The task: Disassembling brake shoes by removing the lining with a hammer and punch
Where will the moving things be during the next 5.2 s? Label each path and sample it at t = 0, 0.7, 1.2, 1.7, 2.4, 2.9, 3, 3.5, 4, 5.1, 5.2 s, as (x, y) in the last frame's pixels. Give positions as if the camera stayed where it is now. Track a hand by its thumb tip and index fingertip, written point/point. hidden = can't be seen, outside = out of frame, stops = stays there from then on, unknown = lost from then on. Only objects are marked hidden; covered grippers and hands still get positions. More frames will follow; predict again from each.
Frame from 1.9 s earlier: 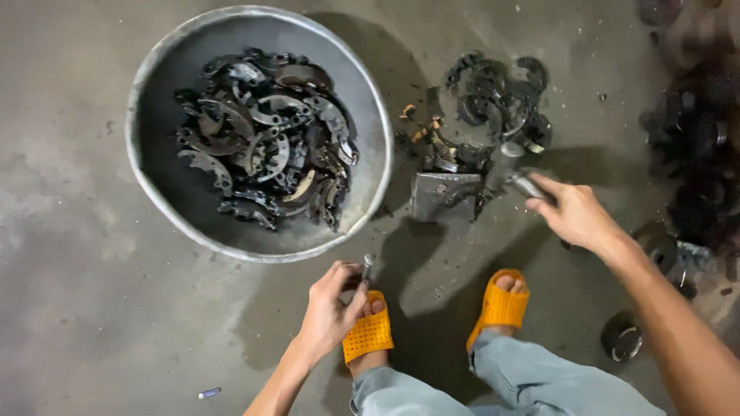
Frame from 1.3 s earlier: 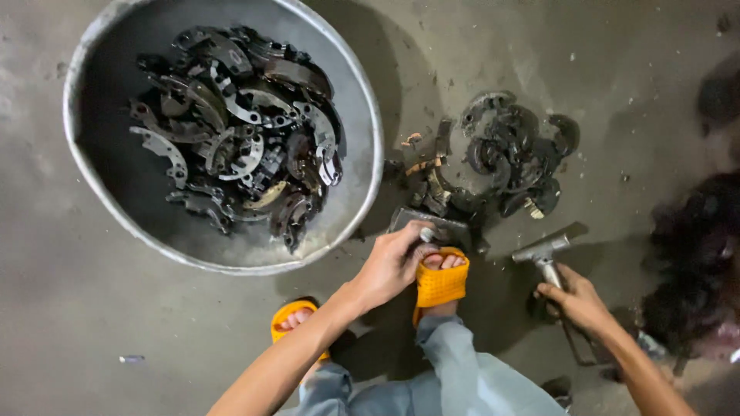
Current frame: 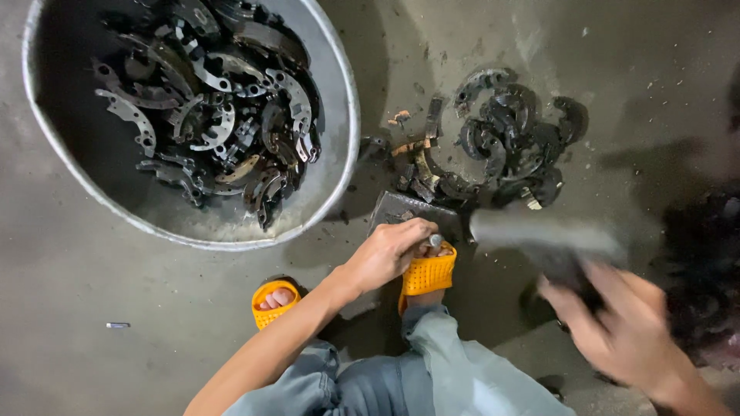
metal hammer: (561, 257) (509, 257) (515, 239) (564, 234) (497, 280) (465, 248) (501, 238) (525, 233) (530, 237) (513, 235) (513, 233)
steel punch: (434, 242) (430, 232) (433, 232) (403, 234) (421, 243) (413, 249) (398, 227) (433, 221) (422, 241) stops
left hand: (413, 251)/(434, 232) (413, 249)/(434, 229) (415, 249)/(427, 232) (407, 244)/(413, 229) (407, 258)/(425, 237) (402, 250)/(415, 236) (398, 241)/(409, 227) (414, 235)/(429, 225) (412, 255)/(427, 237) stops
right hand: (545, 291)/(550, 243) (525, 309)/(519, 268) (529, 277)/(522, 253) (555, 295)/(563, 258) (512, 311)/(504, 274) (492, 288)/(467, 235) (517, 302)/(517, 258) (519, 273)/(527, 217) (526, 277)/(530, 234) (512, 276)/(517, 232) (513, 276)/(519, 229)

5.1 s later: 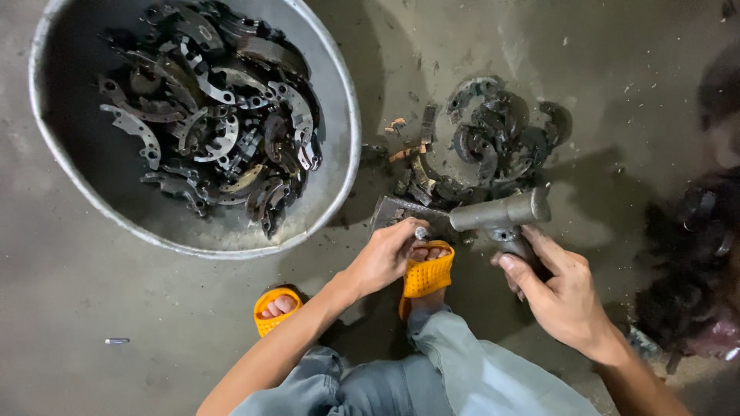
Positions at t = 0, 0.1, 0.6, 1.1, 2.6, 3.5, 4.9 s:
metal hammer: (506, 228) (506, 226) (497, 281) (496, 245) (584, 265) (494, 234) (536, 230)
steel punch: (420, 233) (420, 233) (432, 238) (439, 232) (453, 221) (461, 215) (480, 203)
left hand: (406, 248)/(426, 229) (412, 248)/(427, 232) (417, 250)/(433, 233) (416, 250)/(434, 233) (425, 246)/(441, 233) (432, 244)/(455, 230) (442, 235)/(455, 227)
right hand: (508, 266)/(510, 225) (509, 266)/(512, 222) (513, 302)/(506, 266) (518, 279)/(494, 229) (563, 294)/(576, 261) (516, 262)/(497, 235) (545, 259)/(537, 231)

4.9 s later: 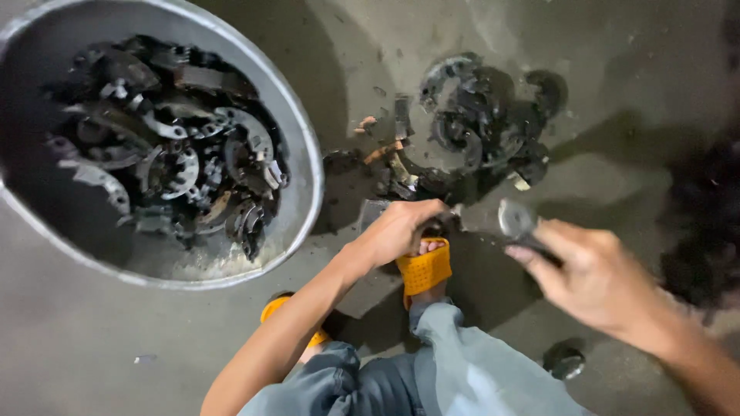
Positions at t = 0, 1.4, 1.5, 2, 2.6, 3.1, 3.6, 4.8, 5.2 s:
metal hammer: (523, 229) (457, 238) (455, 229) (437, 229) (522, 220) (504, 225) (513, 225) (509, 331) (518, 326)
steel punch: (451, 213) (406, 230) (381, 224) (310, 261) (285, 278) stops
curved brake shoe: hidden (400, 250) (400, 250) (400, 250) (379, 232) (84, 119) stops
curved brake shoe: hidden hidden hidden hidden hidden hidden (447, 153) (375, 218) (375, 218)
left hand: (429, 237)/(441, 228) (394, 240)/(409, 222) (387, 244)/(400, 224) (326, 275)/(325, 268) (368, 238)/(367, 229) (317, 211)/(312, 192) (437, 167)/(440, 154) (366, 225)/(351, 217) (366, 222)/(348, 225)
right hand: (534, 260)/(523, 231) (474, 267)/(457, 236) (470, 270)/(459, 244) (439, 268)/(446, 230) (517, 244)/(534, 220) (505, 250)/(507, 227) (520, 259)/(510, 244) (464, 318)/(449, 323) (465, 315)/(460, 326)

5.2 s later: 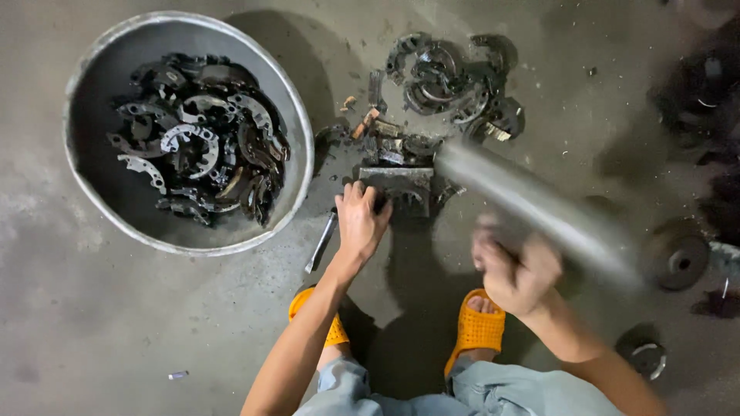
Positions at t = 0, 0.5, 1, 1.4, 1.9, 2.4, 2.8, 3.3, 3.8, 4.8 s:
metal hammer: (534, 222) (606, 269) (580, 275) (484, 204) (465, 213) (480, 212) (534, 220) (542, 203) (559, 212) (440, 148)
steel punch: (320, 242) (320, 242) (320, 242) (320, 242) (320, 242) (320, 242) (320, 242) (324, 220) (295, 162) (368, 163)
left hand: (392, 202)/(376, 205) (393, 202)/(375, 207) (388, 203)/(374, 204) (395, 212)/(387, 207) (399, 218)/(392, 205) (407, 225)/(405, 193) (398, 217)/(382, 195) (340, 245)/(336, 237) (346, 193)/(339, 171) (385, 203)/(389, 175)
right hand: (479, 225)/(480, 241) (513, 250)/(499, 222) (504, 256)/(492, 221) (476, 245)/(488, 263) (464, 249)/(473, 267) (472, 244)/(480, 254) (532, 252)/(537, 258) (540, 227)/(558, 225) (563, 235)/(576, 234) (452, 173)/(436, 124)

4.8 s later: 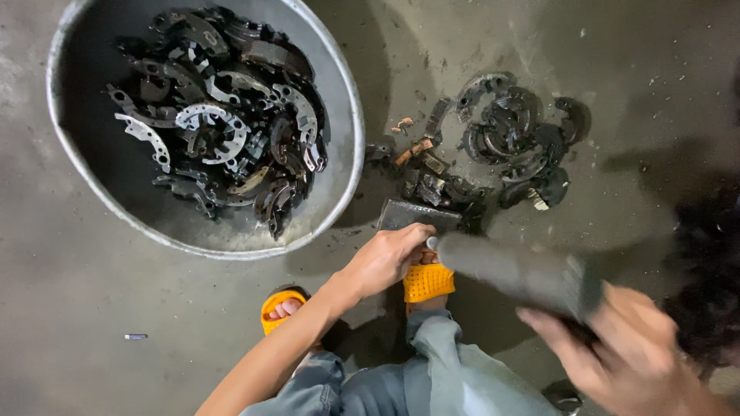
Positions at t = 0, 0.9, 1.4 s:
metal hammer: (532, 287) (537, 252) (522, 271)
steel punch: (431, 243) (407, 231) (423, 242)
left hand: (414, 255)/(431, 233) (403, 243)/(413, 223) (404, 260)/(424, 235)
right hand: (532, 316)/(542, 266) (530, 290)/(539, 243) (521, 297)/(525, 268)

